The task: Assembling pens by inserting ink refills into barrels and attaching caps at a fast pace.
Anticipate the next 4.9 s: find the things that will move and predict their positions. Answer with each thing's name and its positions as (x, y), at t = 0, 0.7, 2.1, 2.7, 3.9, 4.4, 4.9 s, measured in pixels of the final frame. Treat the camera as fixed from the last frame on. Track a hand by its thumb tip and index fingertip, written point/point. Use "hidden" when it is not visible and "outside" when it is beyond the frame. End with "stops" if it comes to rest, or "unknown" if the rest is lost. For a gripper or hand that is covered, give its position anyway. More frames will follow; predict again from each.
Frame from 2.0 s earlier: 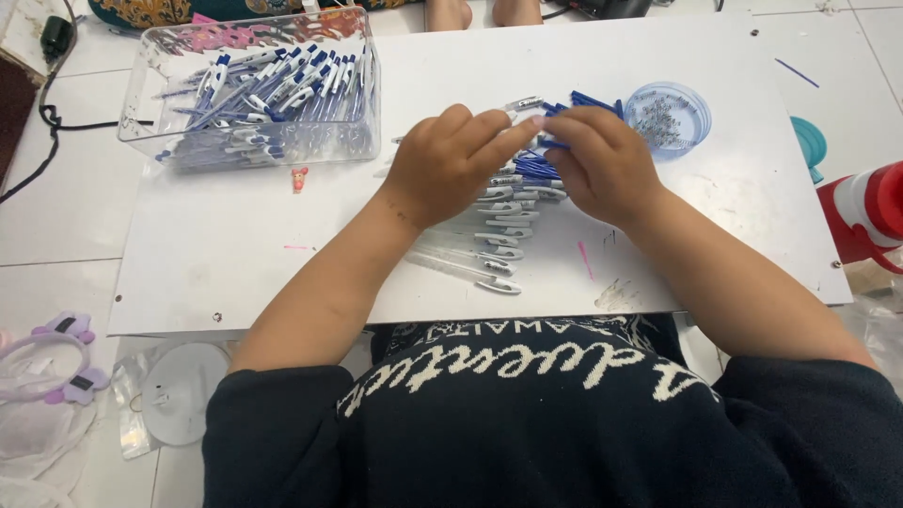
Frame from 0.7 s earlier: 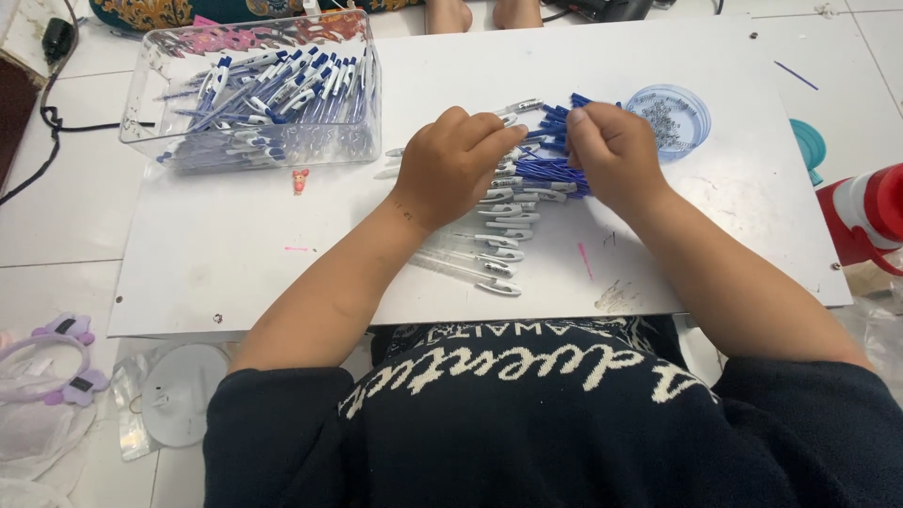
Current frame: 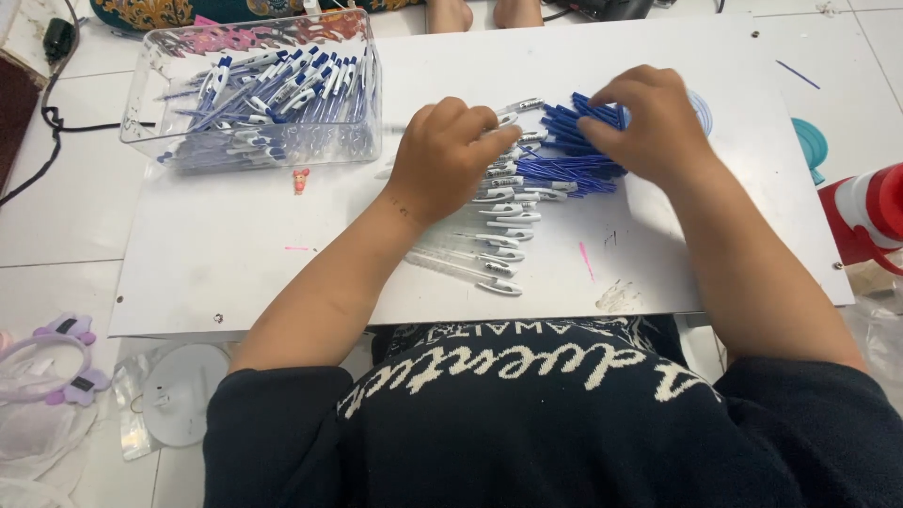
clear pen with white clip: (459, 133) (465, 118) (482, 127) (461, 154) hidden hidden hidden
clear pen with white clip: hidden hidden hidden hidden hidden (297, 91) (294, 58)
left hand: (472, 130)/(513, 134) (514, 142)/(529, 155) (537, 160)/(537, 175) (519, 179)/(525, 128) (344, 52)/(322, 134) (348, 73)/(319, 117) (307, 59)/(326, 32)
right hand: (582, 120)/(591, 106) (524, 166)/(528, 160) (553, 131)/(530, 177) (629, 63)/(600, 94) (612, 90)/(625, 118) (621, 78)/(621, 100) (619, 83)/(641, 39)

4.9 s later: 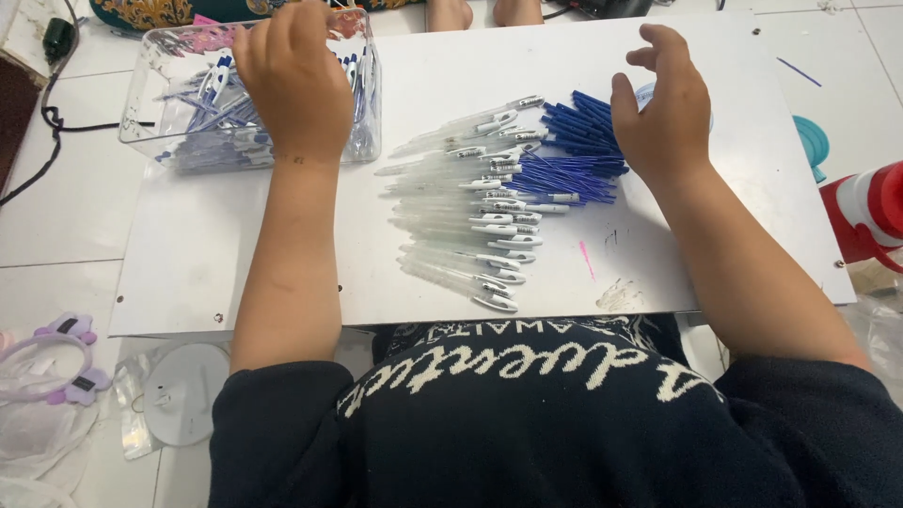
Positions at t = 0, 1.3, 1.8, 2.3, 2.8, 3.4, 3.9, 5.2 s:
clear pen with white clip: (293, 56) (441, 129) (456, 123) (448, 133) (456, 131) (466, 144) hidden hidden
left hand: (307, 58)/(326, 30) (482, 126)/(494, 112) (507, 138)/(517, 152) (487, 129)/(502, 130) (509, 138)/(520, 148) (523, 158)/(523, 157) (462, 93)/(443, 83) (484, 108)/(479, 91)
right hand: (620, 81)/(642, 36) (613, 108)/(605, 119) (526, 173)/(526, 145) (578, 136)/(568, 129) (554, 141)/(550, 136) (572, 91)/(548, 133) (638, 79)/(644, 107) (562, 124)/(567, 90)

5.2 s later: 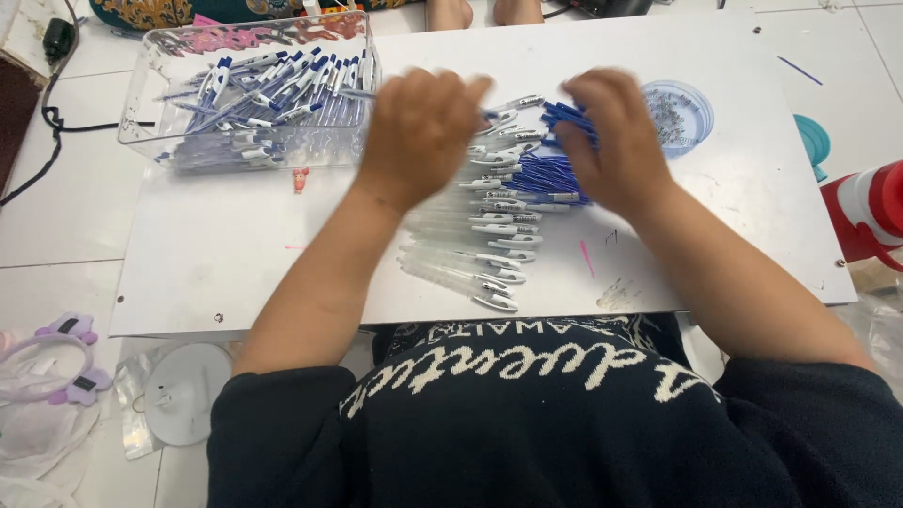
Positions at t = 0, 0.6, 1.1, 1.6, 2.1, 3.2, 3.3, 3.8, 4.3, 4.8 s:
clear pen with white clip: (419, 104) (461, 137) (438, 129) (460, 143) (451, 136) (464, 123) (461, 120) (445, 146) hidden hidden
left hand: (484, 108)/(478, 91) (500, 136)/(523, 127) (443, 121)/(491, 110) (479, 147)/(521, 141) (494, 135)/(510, 134) (522, 152)/(524, 159) (520, 149)/(522, 154) (502, 151)/(499, 137) (340, 56)/(323, 129) (346, 82)/(313, 126)
right hand: (562, 123)/(567, 88) (553, 128)/(554, 133) (613, 110)/(620, 121) (540, 153)/(550, 153) (586, 138)/(587, 113) (537, 132)/(530, 168) (540, 140)/(528, 158) (642, 86)/(641, 80) (607, 94)/(617, 106) (604, 94)/(625, 67)

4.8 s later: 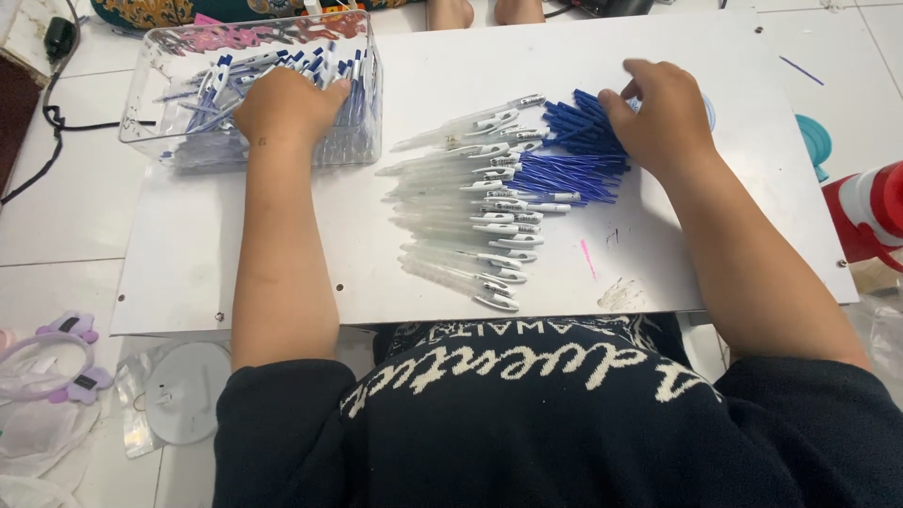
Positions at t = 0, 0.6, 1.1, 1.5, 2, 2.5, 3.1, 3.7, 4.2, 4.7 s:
clear pen with white clip: (293, 96) (439, 113) (467, 138) (455, 137) (459, 125) (450, 113) (455, 116) (483, 123) (451, 153) hidden
left hand: (346, 80)/(313, 124) (464, 105)/(493, 68) (503, 139)/(534, 122) (465, 137)/(515, 119) (474, 132)/(522, 132) (454, 129)/(508, 126) (482, 122)/(529, 131) (532, 155)/(532, 163) (488, 148)/(510, 137) (331, 35)/(331, 103)
right hand: (605, 92)/(627, 65) (570, 124)/(568, 92) (552, 136)/(542, 131) (594, 112)/(585, 115) (550, 141)/(554, 111) (567, 133)/(562, 132) (571, 105)/(565, 111) (548, 125)/(522, 163) (621, 84)/(621, 95) (615, 88)/(624, 98)

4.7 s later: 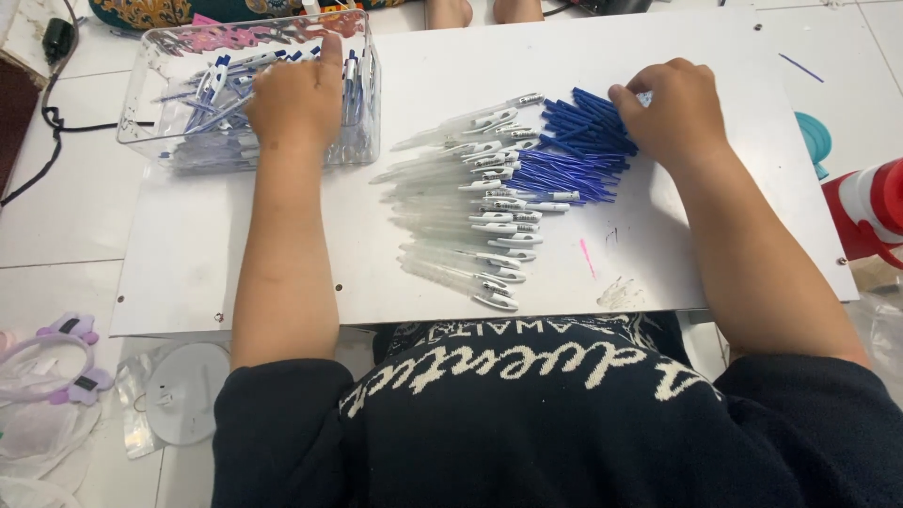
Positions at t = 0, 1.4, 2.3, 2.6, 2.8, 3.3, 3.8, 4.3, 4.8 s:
clear pen with white clip: hidden (317, 92) (470, 137) (466, 140) (466, 137) (446, 130) stops
thin blue ink refill: hidden hidden hidden hidden hidden hidden hidden (556, 102) (567, 138)
left hand: (330, 35)/(331, 103) (356, 77)/(341, 95) (513, 142)/(522, 113) (507, 137)/(520, 120) (498, 133)/(529, 121) (459, 129)/(505, 112) (471, 137)/(523, 114) (463, 130)/(506, 110) (474, 131)/(503, 117)
right hand: (615, 87)/(624, 96) (641, 62)/(685, 15) (557, 131)/(538, 127) (551, 125)/(544, 128) (560, 115)/(555, 123) (602, 89)/(592, 112) (562, 126)/(566, 107) (609, 92)/(603, 99) (616, 136)/(607, 140)

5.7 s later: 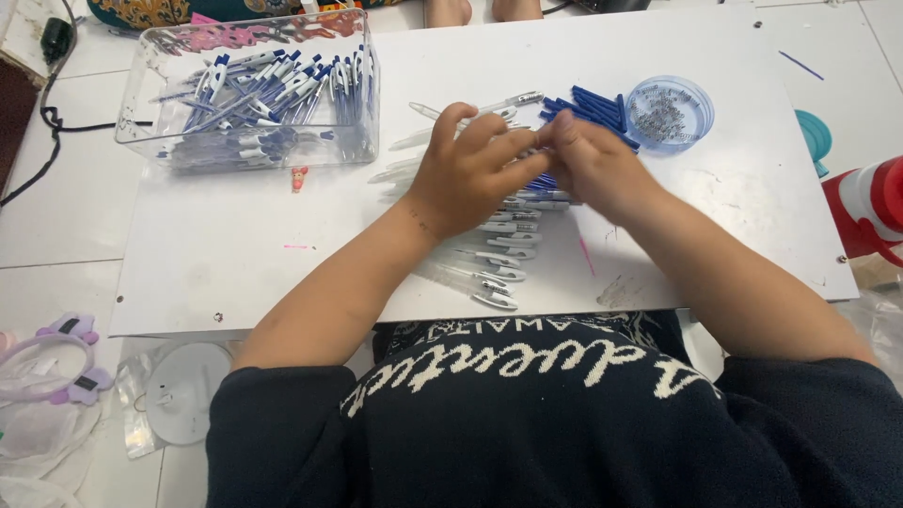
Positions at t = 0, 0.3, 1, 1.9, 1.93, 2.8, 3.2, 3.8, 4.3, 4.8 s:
clear pen with white clip: (474, 130) (445, 155) hidden hidden hidden hidden hidden hidden hidden hidden
clear pen with white clip: hidden hidden hidden (313, 51) (319, 51) (457, 141) (466, 146) (460, 148) (455, 145) (444, 137)
left hand: (537, 153)/(541, 162) (497, 157)/(503, 146) (341, 43)/(325, 132) (311, 35)/(307, 46) (323, 31)/(311, 31) (515, 138)/(524, 116) (525, 156)/(526, 142) (519, 151)/(520, 143) (517, 147)/(517, 137) (496, 129)/(492, 133)
right hand: (566, 112)/(526, 152) (625, 62)/(622, 80) (622, 71)/(627, 95) (637, 62)/(679, 5) (637, 63)/(687, 3) (555, 138)/(566, 109) (550, 143)/(549, 149) (552, 126)/(556, 171) (560, 109)/(561, 166) (599, 127)/(601, 130)

